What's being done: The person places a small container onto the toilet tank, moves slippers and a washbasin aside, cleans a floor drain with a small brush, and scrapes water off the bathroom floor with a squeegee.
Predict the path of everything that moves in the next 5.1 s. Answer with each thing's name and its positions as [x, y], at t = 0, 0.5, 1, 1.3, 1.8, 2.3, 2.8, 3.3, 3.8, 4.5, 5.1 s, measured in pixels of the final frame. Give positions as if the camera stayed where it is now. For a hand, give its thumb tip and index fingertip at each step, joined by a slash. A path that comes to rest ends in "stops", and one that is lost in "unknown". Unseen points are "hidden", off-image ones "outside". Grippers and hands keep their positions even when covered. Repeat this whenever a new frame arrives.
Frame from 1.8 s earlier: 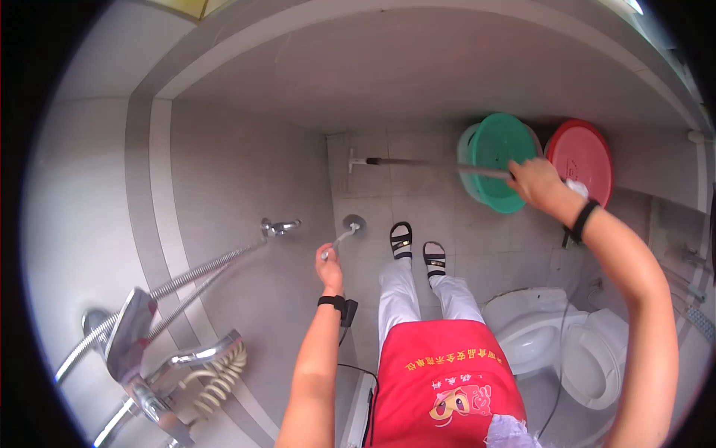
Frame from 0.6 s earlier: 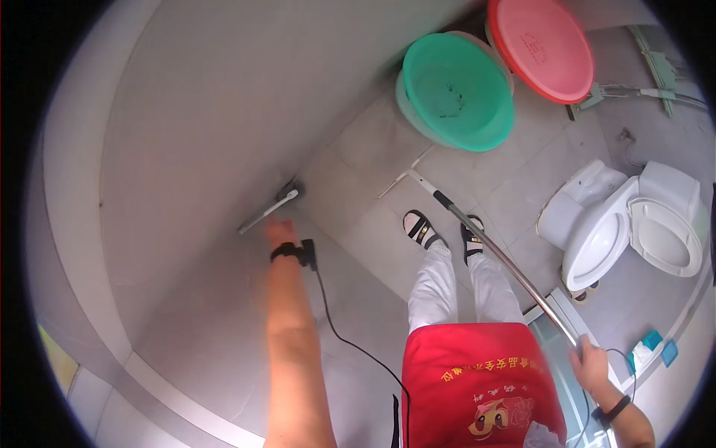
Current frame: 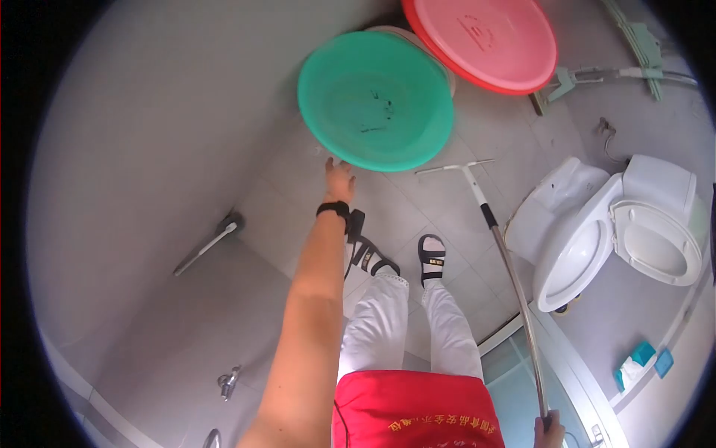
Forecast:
long-handled floor squeegee: [516, 282] [520, 266] [525, 239] [513, 229] [456, 235] [401, 241] [528, 170] [621, 153] [578, 308] [611, 182] [637, 184]
green washbasin stack: [376, 101] [371, 127] [316, 239] [284, 317] [298, 319] stops
left hand: [361, 173]/[357, 161] [354, 172]/[357, 166] [309, 295]/[318, 281] [313, 347]/[313, 334] [330, 335]/[328, 326] [345, 395]/[349, 386] [387, 427]/[389, 420] [402, 433]/[402, 423] [407, 436]/[407, 425] [434, 427]/[433, 418] [398, 416]/[399, 405]
right hand: [545, 419]/[552, 413] [537, 387]/[543, 385] [575, 369]/[580, 368] [585, 350]/[590, 347] [577, 328]/[584, 321] [569, 261]/[579, 241] [653, 194]/[656, 177] [690, 200]/[693, 193] [637, 289]/[639, 270] [678, 186]/[680, 172] [695, 220]/[697, 211]

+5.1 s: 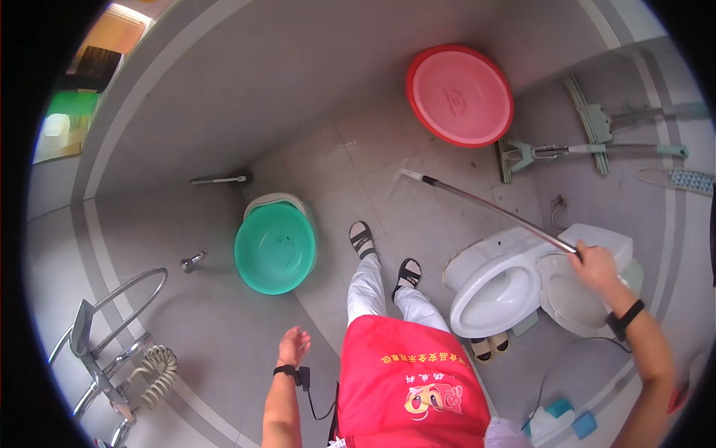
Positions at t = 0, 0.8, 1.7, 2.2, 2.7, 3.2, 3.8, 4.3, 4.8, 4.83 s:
long-handled floor squeegee: [497, 209] [423, 126] [433, 152] [436, 176] [446, 201] [405, 194] [408, 206] [393, 221] [500, 241] [505, 241]
left hand: [293, 331]/[299, 328] [272, 311]/[278, 311] [293, 309]/[299, 308] [283, 308]/[289, 307] [287, 310]/[292, 309] [279, 306]/[284, 306] [267, 335]/[272, 328] [295, 392]/[298, 384] stops
right hand: [573, 254]/[582, 252] [498, 141]/[511, 139] [486, 227]/[496, 229] [486, 248]/[494, 256] [506, 285]/[515, 284] [469, 265]/[480, 261] [477, 262]/[487, 260] [447, 264]/[453, 256] [562, 278]/[565, 268] [568, 278]/[572, 268]

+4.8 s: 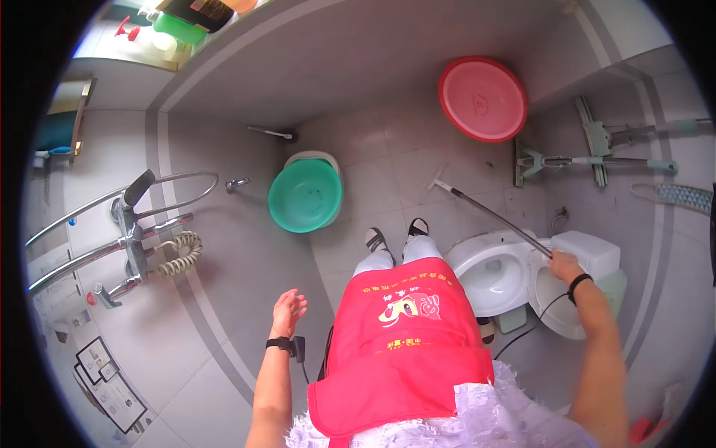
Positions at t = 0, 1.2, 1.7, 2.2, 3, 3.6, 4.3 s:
long-handled floor squeegee: [497, 217] [536, 215] [517, 225] [450, 260] [451, 254] [426, 252] [475, 217]
left hand: [291, 294]/[296, 291] [297, 231]/[301, 229] [322, 126]/[327, 130] [356, 97]/[358, 101] [366, 128]/[364, 130] [369, 102]/[364, 107] [386, 76]/[384, 81]
right hand: [549, 261]/[555, 255] [561, 267]/[566, 267] [494, 290]/[488, 300] [405, 313]/[400, 322] [407, 291]/[405, 294] [380, 303]/[379, 308] [445, 254]/[439, 264]

